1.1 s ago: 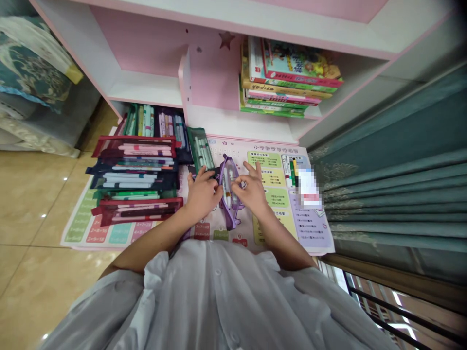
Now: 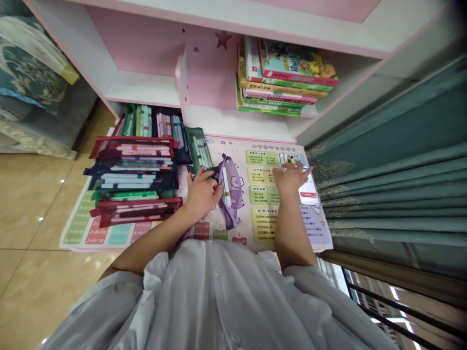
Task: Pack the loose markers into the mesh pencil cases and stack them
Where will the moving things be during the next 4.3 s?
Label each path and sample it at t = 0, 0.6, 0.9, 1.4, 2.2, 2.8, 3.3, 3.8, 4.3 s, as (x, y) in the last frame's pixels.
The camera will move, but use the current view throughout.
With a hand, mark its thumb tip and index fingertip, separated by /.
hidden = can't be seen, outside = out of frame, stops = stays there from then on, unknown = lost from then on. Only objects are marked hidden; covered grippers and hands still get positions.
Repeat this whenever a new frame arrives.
thick white marker: (283, 160) (282, 164) (274, 167) (234, 182) hidden hidden hidden hidden hidden
yellow and black marker: (293, 161) (293, 161) (293, 161) (293, 161) (293, 161) (293, 161) (285, 167) (255, 175) (229, 183)
green marker: (290, 162) (290, 162) (290, 162) (290, 162) (290, 162) (290, 162) (281, 168) (277, 169) (274, 170)
thin white pen: (287, 168) (287, 168) (287, 168) (287, 168) (287, 168) (287, 168) (275, 167) (266, 165) (250, 162)
right hand: (275, 169)/(280, 167) (280, 173)/(284, 172) (270, 172)/(272, 174) (233, 185)/(236, 189) (259, 166)/(259, 169) (295, 176)/(297, 173) (285, 174)/(287, 172) (255, 176)/(256, 181) (227, 187)/(231, 192)

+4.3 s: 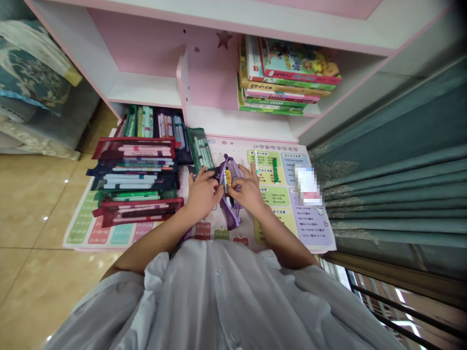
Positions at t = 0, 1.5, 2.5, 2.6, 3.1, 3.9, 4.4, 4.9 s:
green marker: (275, 170) (231, 184) (230, 184) (230, 184) (230, 184) (230, 184) (230, 184) hidden
thin white pen: (257, 162) (257, 162) (257, 162) (248, 166) (254, 172) (231, 184) (230, 185) hidden
right hand: (228, 188)/(232, 192) (231, 187)/(235, 190) (246, 168)/(250, 173) (246, 169)/(249, 173) (254, 174)/(255, 179) (231, 191)/(237, 198) (248, 188)/(239, 189) (232, 195)/(229, 201)

